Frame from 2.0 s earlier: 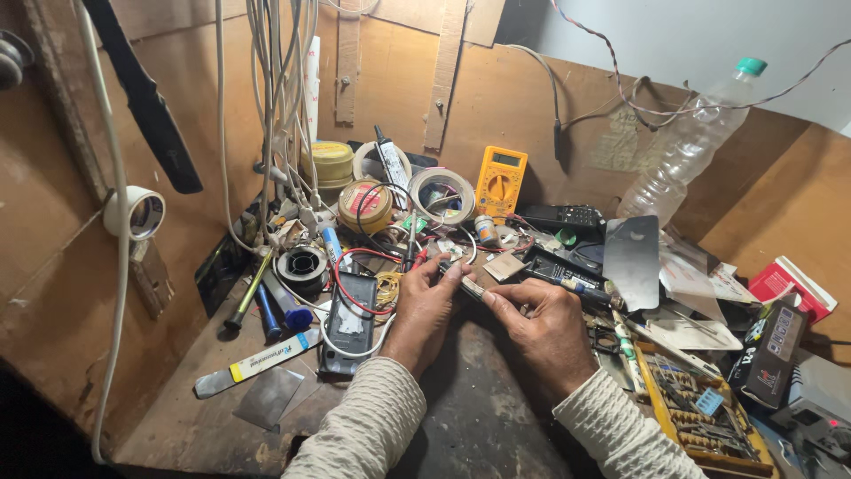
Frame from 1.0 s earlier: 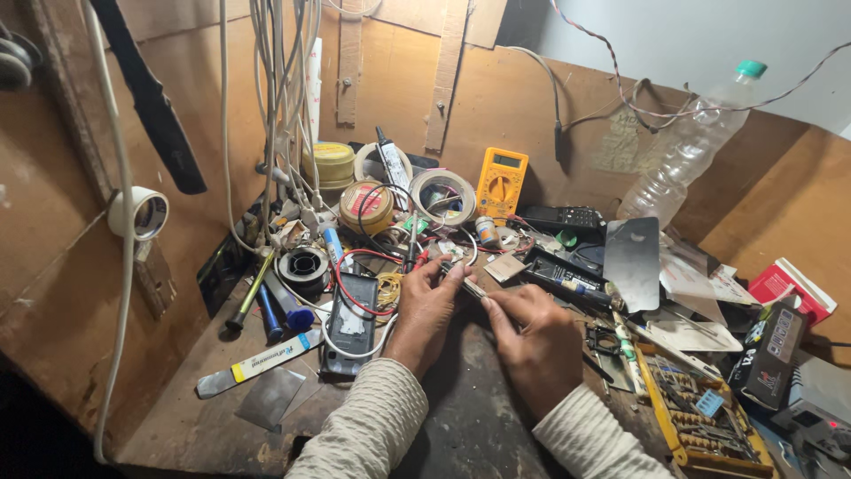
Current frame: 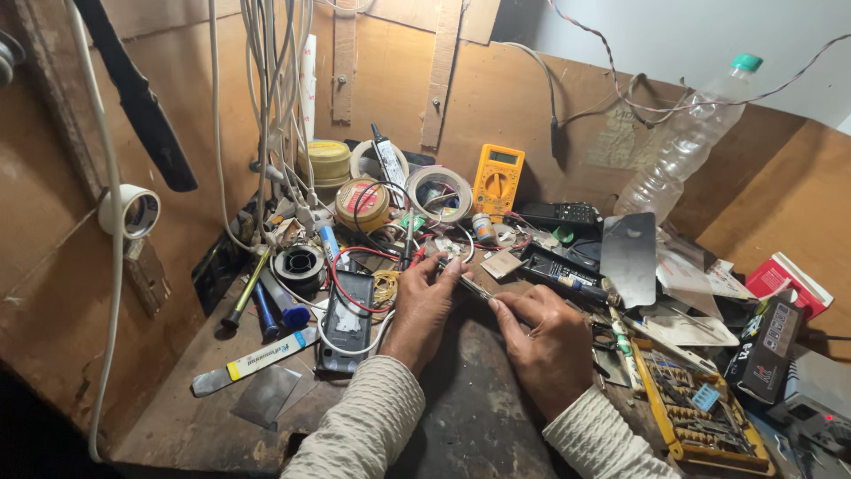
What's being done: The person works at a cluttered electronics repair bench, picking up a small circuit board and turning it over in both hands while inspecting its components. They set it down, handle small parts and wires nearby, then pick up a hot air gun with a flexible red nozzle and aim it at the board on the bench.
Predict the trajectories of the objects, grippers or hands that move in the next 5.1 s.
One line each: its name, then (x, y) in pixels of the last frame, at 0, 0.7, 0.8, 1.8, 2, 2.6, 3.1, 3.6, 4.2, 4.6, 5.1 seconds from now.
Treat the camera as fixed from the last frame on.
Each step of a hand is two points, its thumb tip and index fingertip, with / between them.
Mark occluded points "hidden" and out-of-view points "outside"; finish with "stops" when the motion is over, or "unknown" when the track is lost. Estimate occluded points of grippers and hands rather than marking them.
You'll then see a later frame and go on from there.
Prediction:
metal tweezers: (519, 321) (528, 314) (533, 314) (519, 320) (517, 323) (511, 323) (510, 325) (510, 325) (534, 316) stops

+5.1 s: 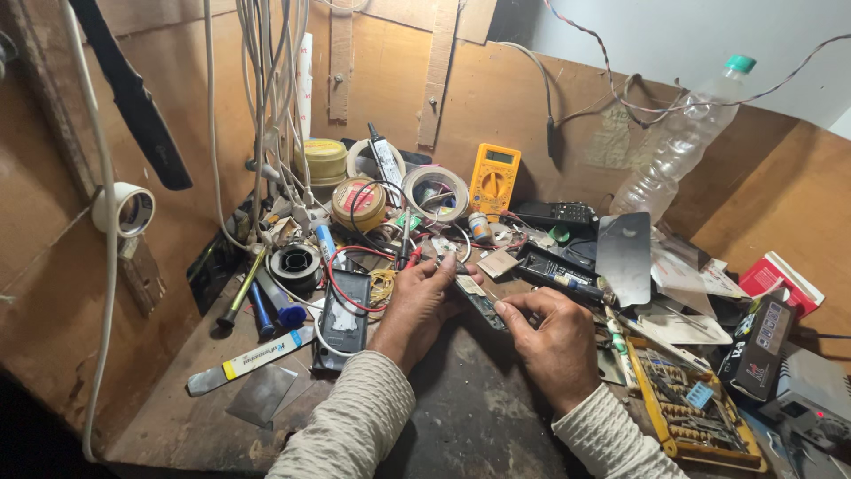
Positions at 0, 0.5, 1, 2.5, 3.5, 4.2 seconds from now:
metal tweezers: (525, 315) (521, 319) (522, 320) (509, 293) (494, 287) hidden
right hand: (502, 306)/(505, 303) (497, 307)/(503, 303) (497, 308)/(503, 303) (492, 296)/(491, 304) stops

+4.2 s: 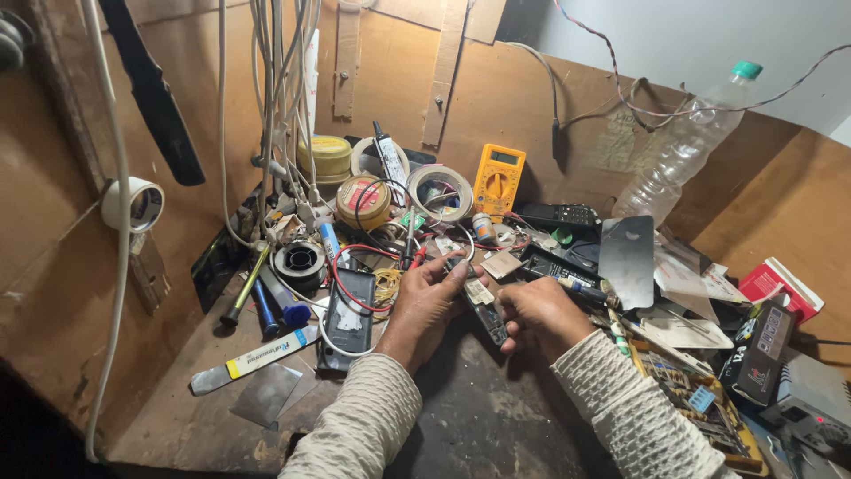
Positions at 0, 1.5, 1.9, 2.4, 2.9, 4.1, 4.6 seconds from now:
right hand: (499, 297)/(499, 309) (501, 272)/(499, 286) (513, 279)/(507, 283) (512, 278)/(499, 288) (512, 286)/(505, 291) (511, 300)/(515, 303) (522, 288)/(523, 304)

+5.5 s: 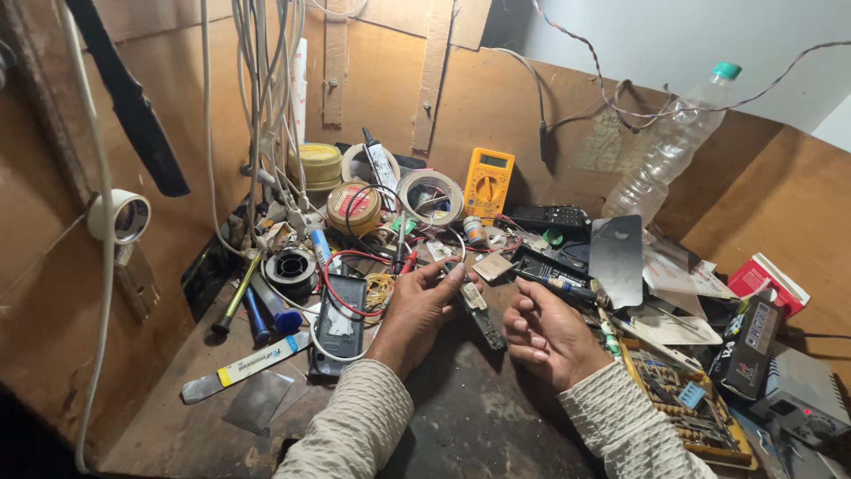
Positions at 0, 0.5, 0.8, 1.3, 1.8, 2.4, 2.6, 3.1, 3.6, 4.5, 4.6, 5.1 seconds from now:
small phone circuit board: (479, 310) (479, 310) (478, 310) (478, 313) (478, 312) (478, 312) (485, 313) (483, 319) (478, 318) (494, 301) stops
left hand: (459, 269)/(468, 261) (459, 268)/(469, 262) (459, 269)/(470, 262) (458, 270)/(466, 260) (459, 270)/(467, 261) (461, 269)/(468, 267) (464, 263)/(476, 266) (478, 266)/(502, 265) (468, 261)/(501, 281) (494, 327)/(485, 285) (489, 325)/(482, 282) (490, 321)/(468, 296)
right hand: (522, 278)/(527, 304) (512, 289)/(516, 294) (509, 283)/(516, 300) (473, 289)/(484, 309) (476, 294)/(486, 302) (542, 299)/(564, 289) (543, 296)/(577, 285) (504, 263)/(494, 269) (510, 270)/(501, 286) (524, 281)/(523, 288) (526, 281)/(525, 287) (547, 293)/(541, 296)

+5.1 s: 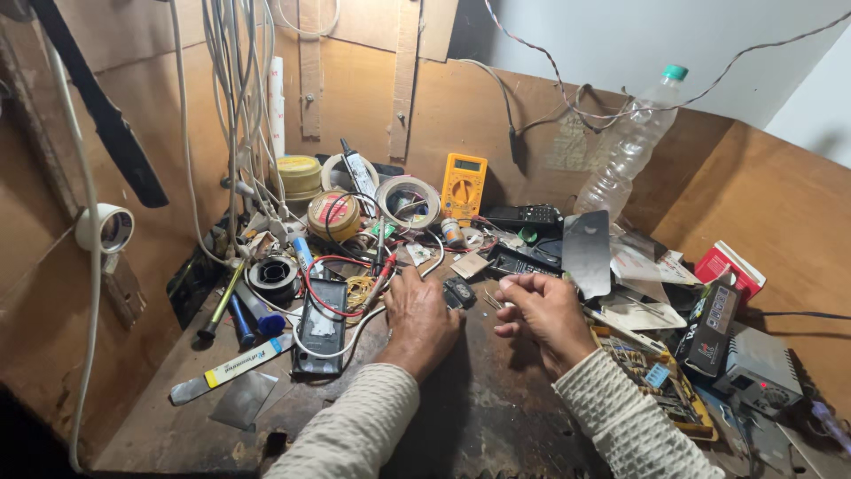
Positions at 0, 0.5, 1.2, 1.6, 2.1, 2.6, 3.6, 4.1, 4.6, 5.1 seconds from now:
small phone circuit board: (455, 294) (451, 304) (450, 306) (452, 306) (482, 304) (465, 303) stops
left hand: (457, 311)/(436, 290) (444, 326)/(428, 272) (444, 329)/(424, 271) (445, 323)/(432, 281) (474, 302)/(480, 283) (485, 305)/(483, 265) (482, 327)/(462, 290) (374, 324)/(361, 303) (369, 243)/(358, 230) (381, 216)/(372, 208)
right hand: (506, 282)/(503, 286) (498, 290)/(495, 295) (500, 311)/(504, 306) (499, 316)/(513, 325) (546, 307)/(546, 299) (724, 326)/(738, 331) (481, 297)/(501, 257) (474, 307)/(483, 281) (536, 341)/(545, 314) (552, 361)/(560, 340)

